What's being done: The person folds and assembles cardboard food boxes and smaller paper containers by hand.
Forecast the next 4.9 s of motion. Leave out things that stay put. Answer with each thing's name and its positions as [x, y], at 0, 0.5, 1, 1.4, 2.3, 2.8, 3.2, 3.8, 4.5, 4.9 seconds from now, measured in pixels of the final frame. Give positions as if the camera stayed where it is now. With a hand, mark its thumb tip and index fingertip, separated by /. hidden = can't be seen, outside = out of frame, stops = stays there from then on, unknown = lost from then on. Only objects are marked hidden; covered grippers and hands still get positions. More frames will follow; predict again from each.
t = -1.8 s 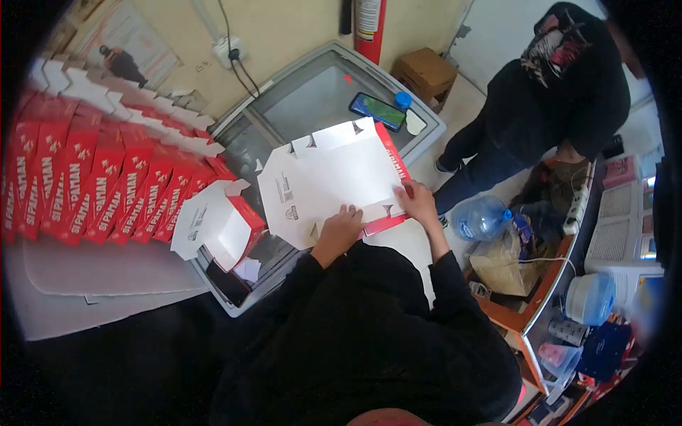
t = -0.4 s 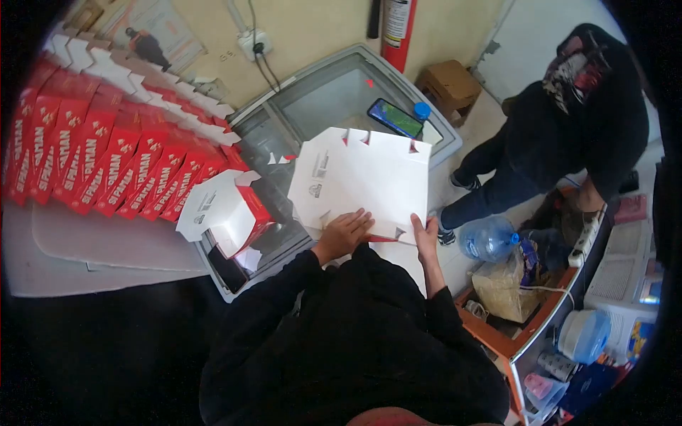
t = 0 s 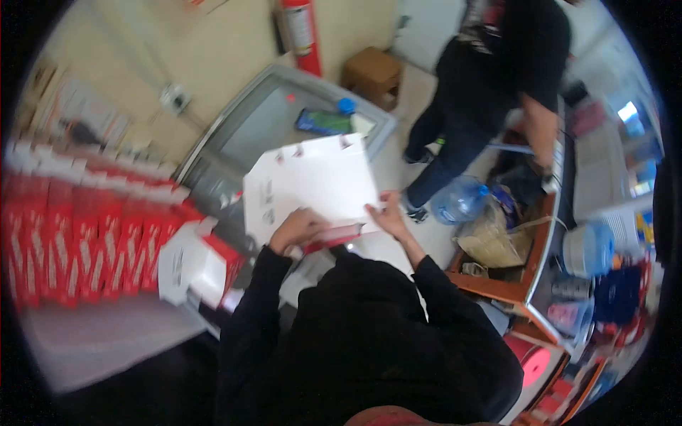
red and white cardboard food box: [312, 194] [322, 192] [327, 198] [324, 201] [289, 186] [293, 178] [301, 157] [293, 201] [309, 198] [311, 180]
left hand: [326, 229]/[325, 227] [316, 212]/[316, 214] [320, 207]/[320, 206] [319, 211]/[318, 211] [283, 205]/[277, 205] [301, 212]/[293, 187] [304, 218]/[286, 188] [295, 229]/[298, 224] [308, 207]/[305, 202] [277, 217]/[274, 209]
right hand: [366, 206]/[381, 195] [377, 235]/[376, 218] [346, 209]/[348, 203] [338, 215]/[341, 215] [319, 203]/[315, 198] [310, 194]/[317, 175] [320, 186]/[340, 161] [307, 179]/[296, 172] [326, 201]/[321, 184] [330, 190]/[340, 177]

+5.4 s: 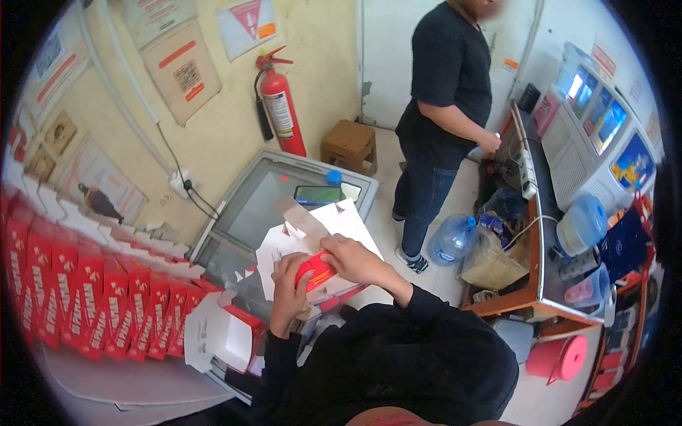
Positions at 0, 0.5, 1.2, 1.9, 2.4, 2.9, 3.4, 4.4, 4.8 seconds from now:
red and white cardboard food box: [309, 253] [265, 235] [222, 342] stops
red and white cardboard food box: [341, 229] [341, 229] [341, 229] [319, 260] [318, 258] [308, 253] [282, 246] [249, 305] [279, 295]
left hand: [310, 272]/[308, 260] [281, 326]/[249, 323] [221, 375]/[214, 378] [342, 290]/[337, 280] [324, 258]/[321, 260] [300, 281]/[293, 273] [286, 288]/[275, 275] [263, 357]/[247, 331] [284, 352]/[282, 341]
right hand: [324, 258]/[327, 250] [305, 250]/[294, 231] [237, 331]/[224, 319] [362, 261]/[356, 252] [358, 245]/[353, 239] [329, 243]/[328, 235] [302, 275]/[296, 271] [281, 356]/[267, 327] [282, 303]/[273, 296]

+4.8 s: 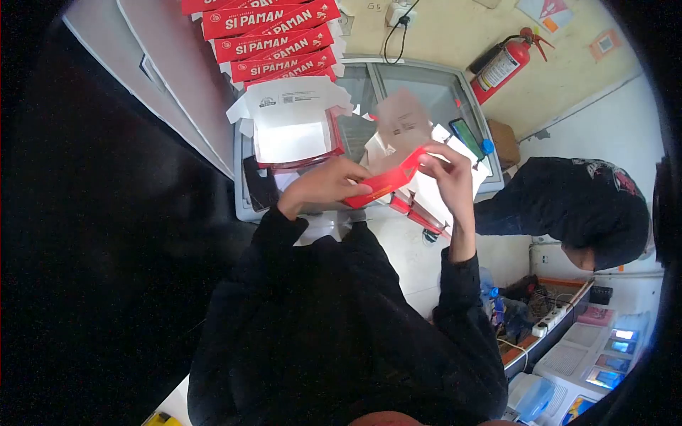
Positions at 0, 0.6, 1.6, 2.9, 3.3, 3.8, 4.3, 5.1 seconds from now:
red and white cardboard food box: [392, 154] [374, 167] [381, 167] [293, 105] [292, 117] [302, 111] stops
red and white cardboard food box: [426, 192] [426, 192] [426, 192] [426, 192] [426, 192] [426, 192] [408, 173] [406, 178]
left hand: [367, 191]/[374, 183] [376, 182]/[369, 180] [367, 185]/[370, 166] [241, 153]/[253, 148] [250, 146]/[254, 136] [265, 151]/[248, 140] [424, 214]/[427, 201] [443, 183]/[439, 181]
right hand: [422, 159]/[420, 147] [395, 181]/[399, 167] [395, 183]/[401, 175] [340, 100]/[339, 91] [348, 105]/[350, 102] [386, 126]/[383, 120] [474, 214]/[474, 210] [461, 234]/[467, 223]

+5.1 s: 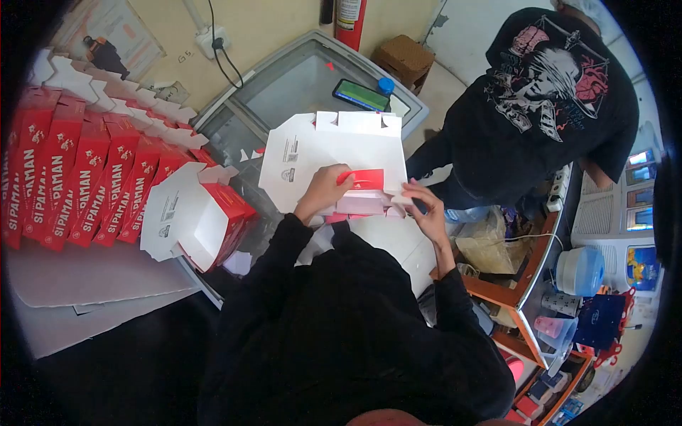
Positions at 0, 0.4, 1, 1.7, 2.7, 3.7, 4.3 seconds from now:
red and white cardboard food box: [336, 165] [323, 164] [298, 167] [263, 334] [332, 390] outside outside
left hand: [352, 178]/[349, 176] [348, 172]/[346, 170] [314, 168]/[307, 166] [296, 304]/[294, 302] [332, 387]/[328, 373] outside outside
right hand: [406, 207]/[404, 193] [371, 174]/[370, 169] [360, 169]/[354, 163] [359, 270]/[370, 205] [336, 340]/[326, 340] outside/[332, 424] outside/[349, 425]

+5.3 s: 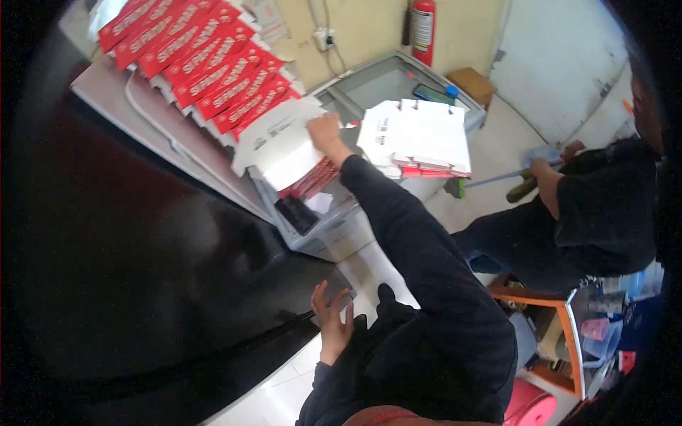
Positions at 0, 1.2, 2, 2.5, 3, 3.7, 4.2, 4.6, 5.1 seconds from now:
red and white cardboard food box: [418, 135] [418, 135] [418, 137] [418, 137] [398, 122] [401, 379] outside outside outside
left hand: [349, 306]/[347, 292] [372, 309]/[373, 304] [374, 300]/[374, 295] [374, 301]/[375, 297] [372, 298]/[374, 295] [384, 375]/[384, 369] [354, 417]/[354, 416] [352, 421]/[353, 422] outside/[350, 425]
right hand: [313, 129]/[313, 128] [411, 247]/[408, 242] [444, 167]/[441, 164] [443, 154]/[447, 157] [455, 159]/[455, 152] [401, 394]/[407, 387] outside outside outside

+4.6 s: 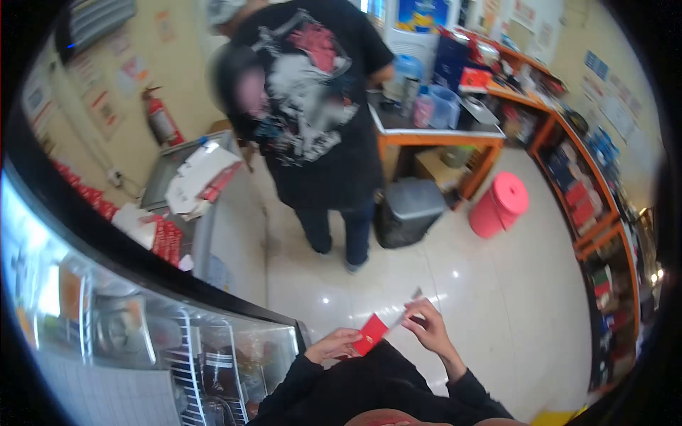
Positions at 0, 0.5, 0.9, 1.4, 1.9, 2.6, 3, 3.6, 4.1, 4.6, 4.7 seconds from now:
red and white cardboard food box: [378, 328] [384, 336] [388, 347] [391, 382] [385, 403] [399, 422] outside [427, 410] outside outside outside
left hand: [359, 335]/[367, 337] [369, 340]/[373, 343] [379, 345]/[375, 349] [389, 381]/[382, 380] [365, 399]/[358, 392] [398, 420]/[401, 417] outside outside/[402, 409] outside outside outside
right hand: [398, 327]/[402, 317] [394, 329]/[398, 322] [396, 346]/[399, 342] [403, 381]/[409, 376] [407, 397]/[411, 389] [414, 425]/[418, 422] outside/[441, 422] [428, 422]/[449, 410] outside outside outside

